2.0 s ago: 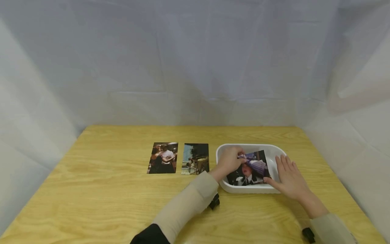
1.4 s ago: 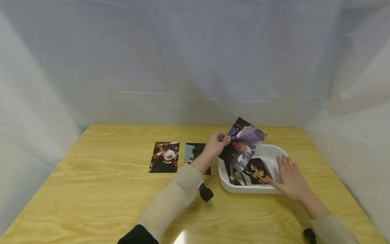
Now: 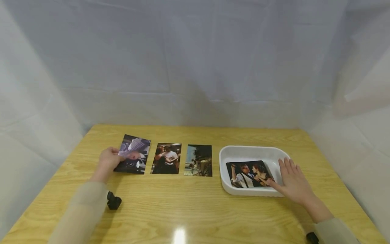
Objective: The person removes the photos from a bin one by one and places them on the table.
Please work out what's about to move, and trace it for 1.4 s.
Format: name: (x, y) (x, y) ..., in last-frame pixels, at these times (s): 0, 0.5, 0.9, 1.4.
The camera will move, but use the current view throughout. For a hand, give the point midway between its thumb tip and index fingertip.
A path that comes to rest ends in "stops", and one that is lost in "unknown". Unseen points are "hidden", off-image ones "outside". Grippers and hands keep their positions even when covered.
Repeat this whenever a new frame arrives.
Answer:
photo of woman in purple hat: (133, 155) (133, 157) (134, 158) (138, 161)
left hand: (121, 154) (121, 161) (121, 160) (141, 142)

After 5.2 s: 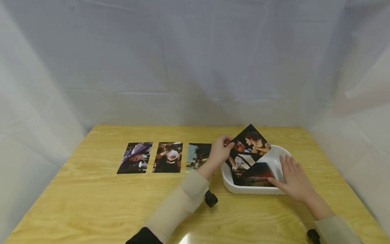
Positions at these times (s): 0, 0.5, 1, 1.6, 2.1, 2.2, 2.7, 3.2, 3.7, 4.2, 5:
photo of couple, man in suspenders: (247, 150) (216, 156) (203, 190) (203, 205) (203, 203) (203, 203) (201, 203) (202, 207) stops
left hand: (227, 142) (195, 155) (183, 190) (183, 205) (180, 204) (180, 204) (177, 204) (178, 184) (218, 157) (242, 156) (241, 173)

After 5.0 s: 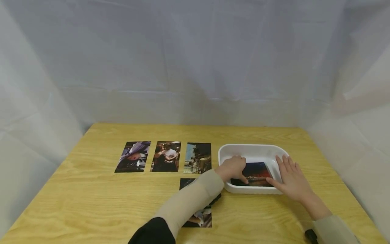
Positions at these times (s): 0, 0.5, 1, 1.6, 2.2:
dark photo of ship at dusk: (250, 174) (250, 173) (251, 172) (252, 169) (246, 145)
left hand: (239, 173) (239, 172) (239, 164) (241, 155) (227, 138)

